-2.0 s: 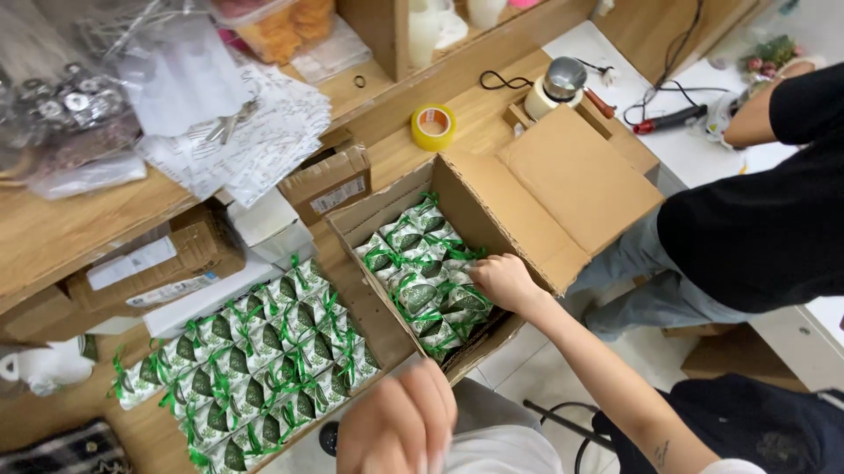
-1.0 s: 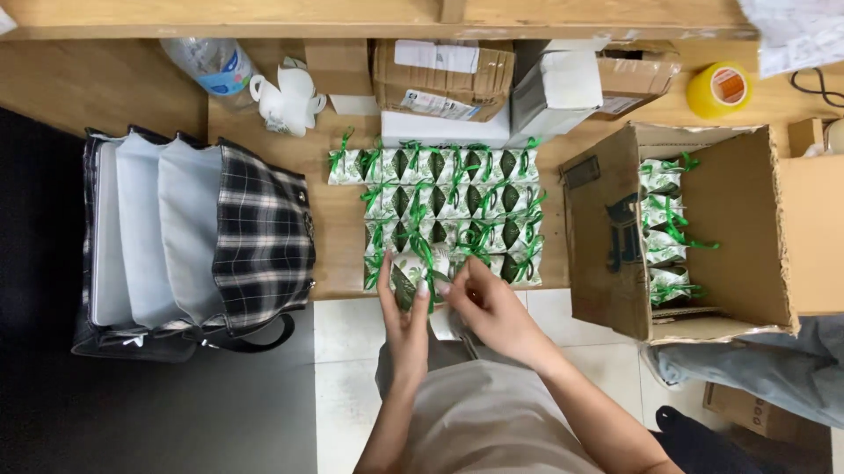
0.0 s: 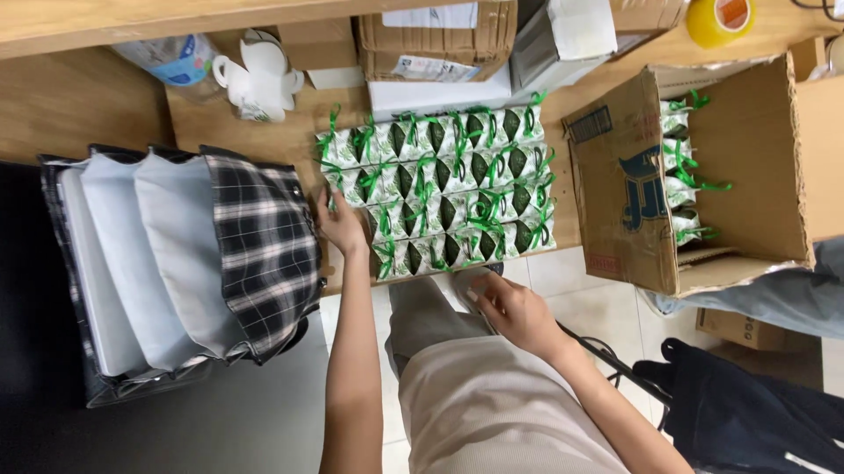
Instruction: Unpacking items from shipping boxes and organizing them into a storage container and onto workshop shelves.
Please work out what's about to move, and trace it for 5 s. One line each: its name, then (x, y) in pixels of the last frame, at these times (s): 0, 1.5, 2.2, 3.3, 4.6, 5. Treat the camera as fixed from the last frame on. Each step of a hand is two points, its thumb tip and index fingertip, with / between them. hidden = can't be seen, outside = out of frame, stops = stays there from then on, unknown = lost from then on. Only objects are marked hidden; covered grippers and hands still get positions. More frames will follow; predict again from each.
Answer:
green-ribboned favor box: hidden (652, 196) (666, 215) (471, 302) (342, 230) (350, 228)
left hand: (335, 190)/(325, 188) (570, 218)/(540, 194) (652, 246)/(629, 219) (482, 299)/(452, 272) (333, 245)/(325, 237) (339, 250)/(345, 244)
right hand: (479, 299)/(477, 285) (664, 183)/(655, 172) (685, 204)/(684, 198) (505, 295)/(517, 301) (426, 265)/(428, 273) (508, 282)/(502, 290)

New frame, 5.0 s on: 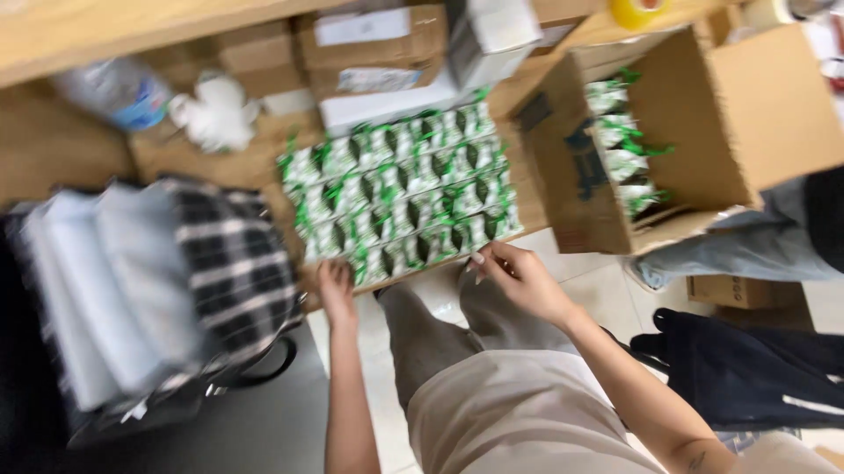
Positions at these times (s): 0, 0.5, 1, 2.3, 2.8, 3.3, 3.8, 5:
green-ribboned favor box: hidden hidden hidden (682, 148) (490, 223) (337, 297) (336, 269) (340, 268)
left hand: (324, 264)/(330, 258) (352, 270)/(323, 282) (638, 194)/(613, 167) (526, 246)/(495, 238) (418, 298)/(404, 284) (336, 328)/(324, 315) (327, 296)/(328, 284) (570, 221)/(562, 203)
right hand: (482, 257)/(479, 267) (740, 137)/(737, 130) outside (703, 130)/(709, 126) (520, 223)/(519, 221) (346, 295)/(353, 295) (345, 292)/(350, 270) (667, 157)/(655, 145)

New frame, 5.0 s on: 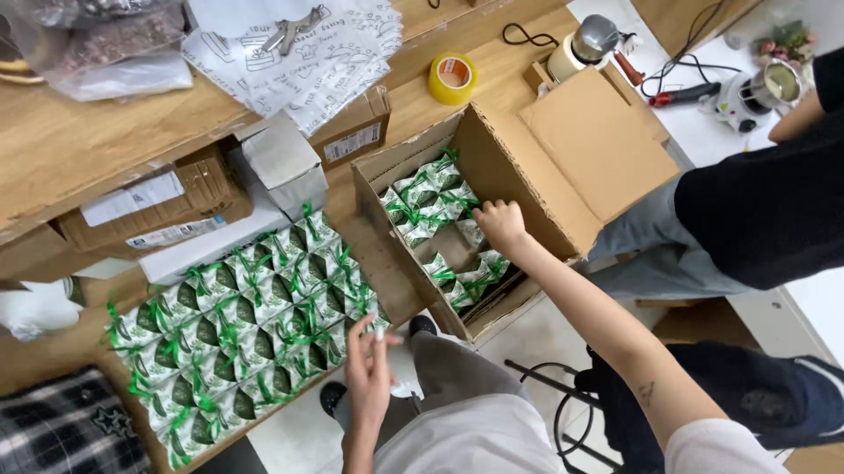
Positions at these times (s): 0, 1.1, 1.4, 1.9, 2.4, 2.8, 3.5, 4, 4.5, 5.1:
green-ribboned favor box: (472, 232) (343, 215) (351, 214) (337, 212) (325, 214) (318, 213) stops
green-ribboned favor box: hidden hidden hidden hidden hidden (454, 191) (439, 200) (336, 235) (343, 238) (335, 242)
left hand: (378, 335)/(371, 316) (456, 297)/(406, 264) (425, 328)/(396, 301) (400, 343)/(375, 317) (395, 338)/(376, 318) (405, 316)/(393, 299) (386, 326)/(381, 314) (372, 333)/(370, 320) stops
right hand: (493, 225)/(481, 215) (351, 205)/(352, 196) (356, 203)/(355, 196) (346, 201)/(347, 190) (325, 205)/(335, 199) (474, 183)/(467, 177) (466, 189)/(474, 192) (354, 235)/(357, 228) (365, 239)/(364, 231) (345, 237)/(354, 216)

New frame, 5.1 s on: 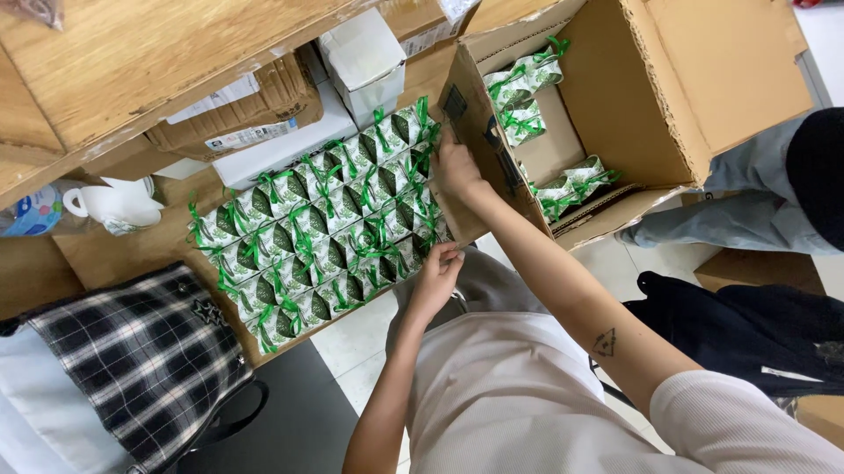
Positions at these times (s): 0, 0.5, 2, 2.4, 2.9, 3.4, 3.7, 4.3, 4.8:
green-ribboned favor box: hidden hidden (466, 215) (442, 195) (435, 197) (444, 193) stops
green-ribboned favor box: hidden hidden (557, 199) (557, 199) (557, 199) (557, 199) (550, 209) (548, 192) (500, 246)
left hand: (461, 257)/(455, 246) (471, 253)/(467, 241) (451, 271)/(449, 259) (445, 275)/(443, 263) (443, 274)/(440, 263) (443, 276)/(442, 264) (458, 269)/(456, 257) (448, 279)/(447, 268) (452, 282)/(452, 270)
right hand: (435, 156)/(446, 133) (589, 147)/(577, 139) (483, 203)/(496, 200) (465, 195)/(463, 177) (457, 187)/(454, 179) (478, 261)/(467, 245) (577, 200)/(563, 191) (570, 189)/(564, 180) (530, 243)/(542, 243)

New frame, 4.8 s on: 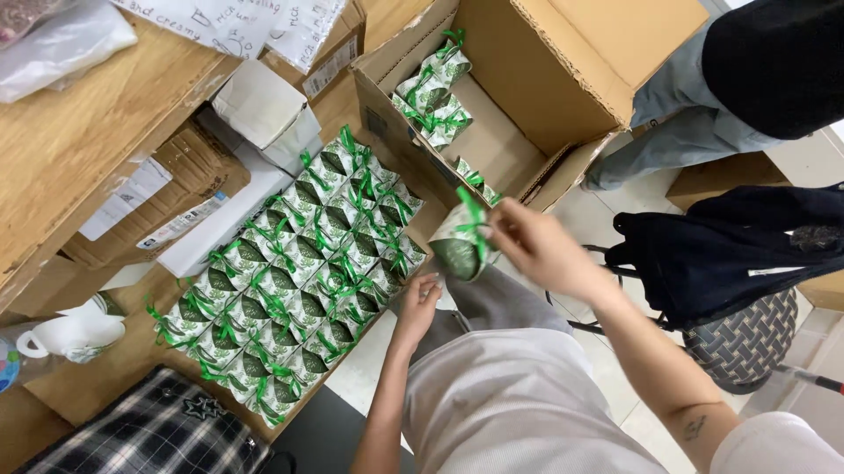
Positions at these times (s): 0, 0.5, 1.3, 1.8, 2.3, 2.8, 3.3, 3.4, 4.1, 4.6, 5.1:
open cardboard shipping box: (488, 105) (488, 105) (488, 105) (480, 122) (470, 140) (467, 151) (465, 141) (469, 135) (477, 108) (499, 57) (523, 18)
green-ribboned favor box: (460, 245) (420, 235) (429, 227) stops
left hand: (437, 288)/(433, 276) (433, 291)/(428, 279) (437, 261)/(436, 252) (488, 172)/(444, 166) (444, 186)/(426, 192) (438, 189)/(424, 196) (413, 184)/(404, 188) (417, 180)/(407, 186) (435, 163)/(430, 170) (523, 81)/(494, 100) (512, 122)/(484, 129)
right hand: (487, 233)/(499, 229) (448, 233)/(432, 204) (538, 255)/(516, 255) (662, 66)/(644, 77) (664, 77)/(659, 75) (657, 110)/(653, 111) (720, 101)/(707, 111) (749, 75)/(733, 87) outside outside outside

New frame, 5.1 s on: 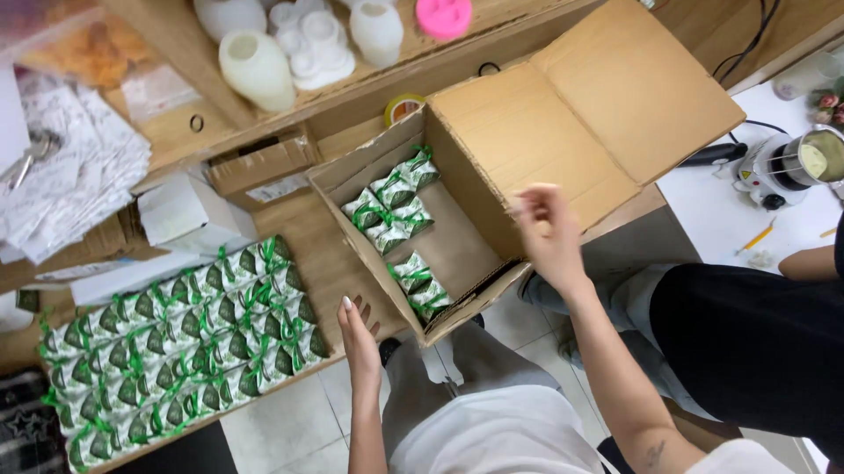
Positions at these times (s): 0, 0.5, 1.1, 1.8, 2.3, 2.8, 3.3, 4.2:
green-ribboned favor box: (411, 274) (417, 269) (333, 273) (302, 239) stops
green-ribboned favor box: (410, 217) (410, 217) (410, 217) (410, 217) (410, 217) (410, 217) (407, 219) (326, 333)
left hand: (347, 307)/(348, 295) (345, 364)/(360, 350) (293, 386)/(320, 370) (274, 403)/(301, 388) (271, 394)/(299, 381) (291, 379)/(314, 368) (369, 351)/(379, 346) (353, 362)/(356, 357)
right hand: (519, 212)/(520, 202) (419, 268)/(423, 267) (347, 267)/(363, 266) (299, 233)/(308, 230) (288, 233)/(298, 229) (283, 346)/(281, 338) (422, 211)/(414, 208) (328, 308)/(333, 307)

